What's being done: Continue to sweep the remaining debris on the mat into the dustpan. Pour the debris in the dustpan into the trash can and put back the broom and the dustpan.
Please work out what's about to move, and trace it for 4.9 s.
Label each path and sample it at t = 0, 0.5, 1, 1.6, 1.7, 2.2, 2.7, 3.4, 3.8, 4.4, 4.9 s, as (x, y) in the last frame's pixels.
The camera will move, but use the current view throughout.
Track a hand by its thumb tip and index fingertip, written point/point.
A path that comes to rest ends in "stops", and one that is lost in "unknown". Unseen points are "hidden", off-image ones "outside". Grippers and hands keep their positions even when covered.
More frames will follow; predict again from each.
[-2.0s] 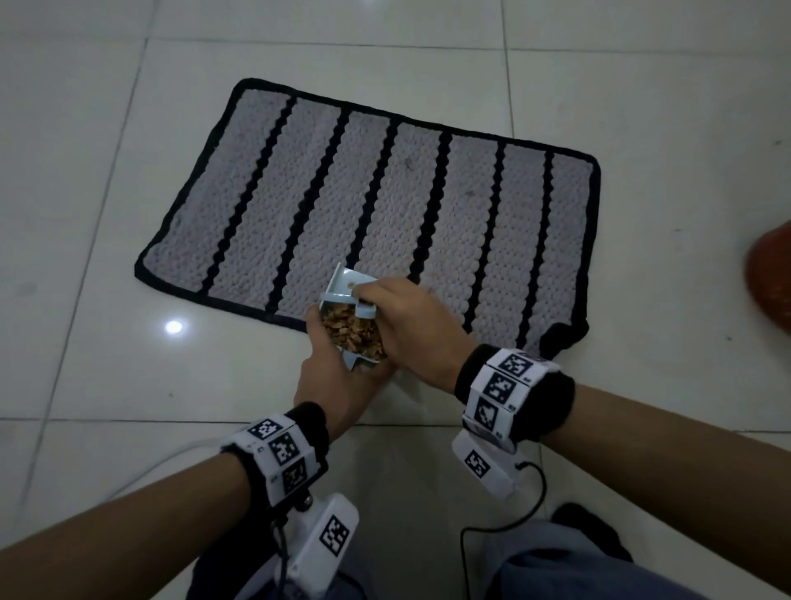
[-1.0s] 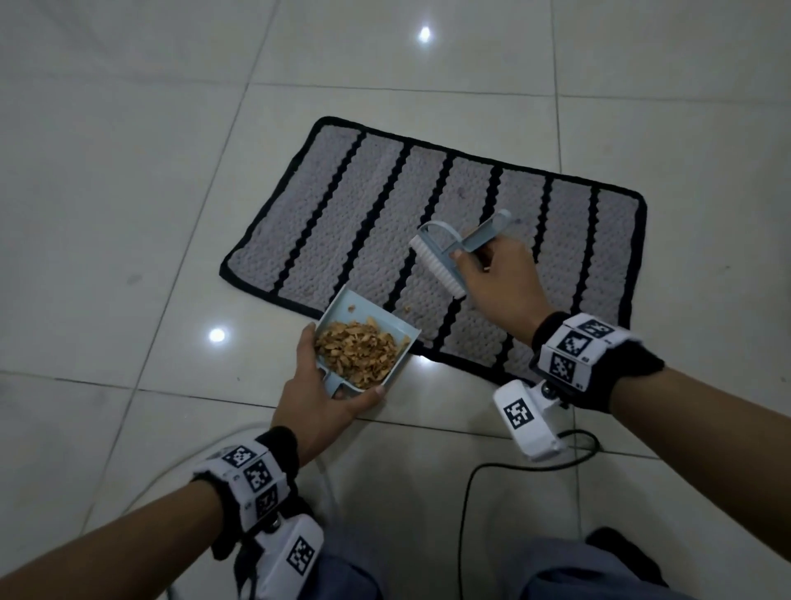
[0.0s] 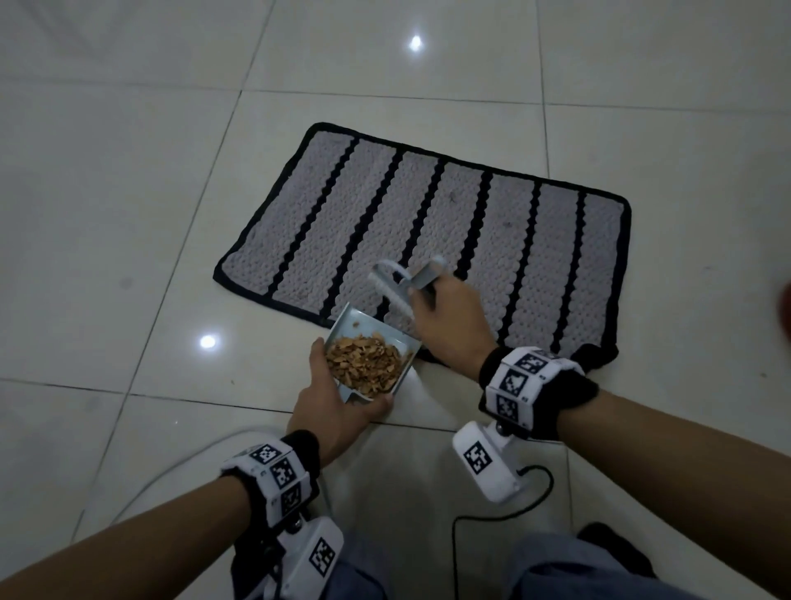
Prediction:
small light blue dustpan: (370, 355) (368, 353) (410, 245) (739, 123) outside outside outside outside outside outside outside
small blue hand brush with white bristles: (404, 283) (420, 277) (467, 193) outside outside outside outside outside outside outside outside
pile of brown debris flakes: (365, 362) (363, 362) (399, 254) (677, 142) (784, 112) outside outside outside stops
left hand: (391, 393)/(322, 336) (389, 392)/(321, 333) (415, 297)/(379, 217) (729, 188)/(726, 52) outside outside outside outside outside outside outside
right hand: (414, 285)/(417, 300) (428, 279)/(431, 286) (479, 192)/(495, 214) outside outside outside outside outside outside outside outside

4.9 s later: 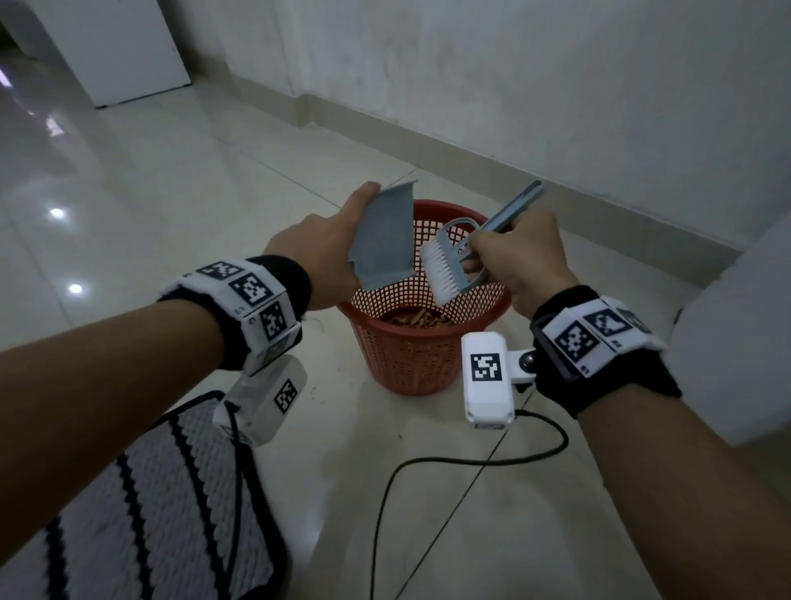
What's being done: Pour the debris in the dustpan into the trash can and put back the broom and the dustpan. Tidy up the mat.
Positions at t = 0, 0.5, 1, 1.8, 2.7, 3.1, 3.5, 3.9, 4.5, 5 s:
small light blue dustpan: (384, 235) (385, 232) (364, 239) (544, 340) (538, 421) (539, 424) (539, 424) hidden hidden hidden
small blue hand brush with white bristles: (463, 251) (443, 207) (381, 240) (535, 355) (533, 427) (534, 429) (534, 429) hidden hidden hidden
gray mat with black stripes: (136, 526) (136, 526) (136, 526) (136, 526) (136, 526) (136, 526) (136, 526) outside outside outside
left hand: (362, 273)/(373, 180) (370, 280)/(343, 186) (368, 325)/(356, 238) (509, 431)/(486, 331) (502, 478)/(495, 448) (469, 484)/(469, 454) (237, 578)/(245, 510) outside outside outside
right hand: (475, 235)/(479, 235) (450, 194)/(448, 206) (382, 278)/(362, 251) (547, 418)/(550, 407) (544, 480)/(540, 465) (512, 478)/(501, 458) (268, 539)/(260, 534) (199, 566)/(187, 522) (103, 557)/(94, 500) outside/(11, 547)

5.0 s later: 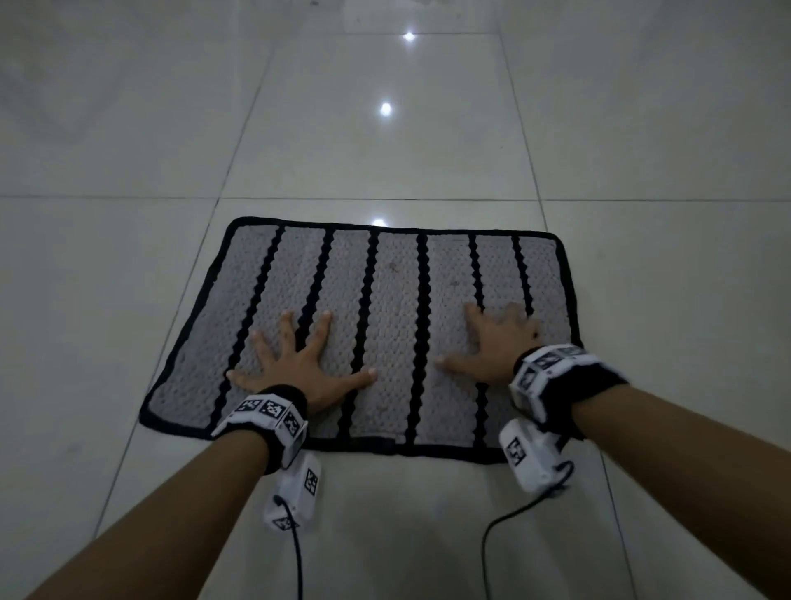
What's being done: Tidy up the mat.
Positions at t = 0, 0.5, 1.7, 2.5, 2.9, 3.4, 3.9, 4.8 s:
gray mat with black stripes: (377, 332) (379, 327) (371, 295) (360, 294) (364, 294) (361, 296) (362, 303) (387, 297)
left hand: (379, 376)/(328, 313) (374, 353)/(322, 305) (368, 319)/(319, 279) (367, 316)/(317, 278) (374, 314)/(324, 276) (374, 311)/(323, 270) (471, 392)/(430, 313) (479, 394)/(437, 314)
right hand: (436, 361)/(468, 304) (401, 345)/(440, 301) (403, 311)/(430, 274) (403, 310)/(428, 274) (411, 311)/(432, 274) (413, 313)/(433, 273) (438, 335)/(446, 299) (520, 382)/(537, 338)

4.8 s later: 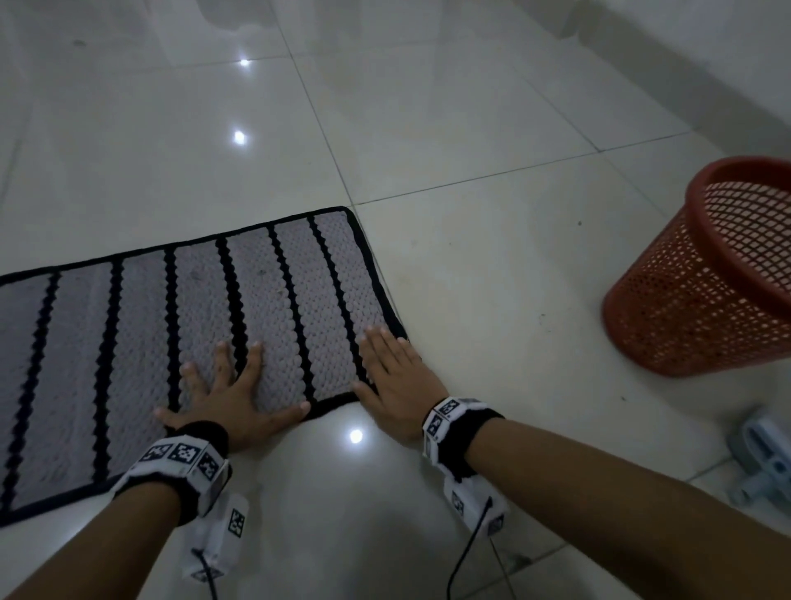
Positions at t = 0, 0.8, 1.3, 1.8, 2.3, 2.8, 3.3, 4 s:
gray mat with black stripes: (179, 346) (170, 350) (167, 351) (168, 351) (175, 327) (157, 313) stops
left hand: (310, 410)/(261, 343) (312, 409)/(260, 344) (310, 410)/(260, 344) (309, 409)/(259, 344) (307, 345)/(266, 289) (302, 345)/(263, 289) stops
right hand: (359, 381)/(367, 334) (381, 380)/(383, 330) (385, 383)/(385, 336) (393, 371)/(400, 329) (317, 320)/(323, 288) (313, 335)/(335, 293) (325, 337)/(359, 301) (354, 353)/(399, 326)

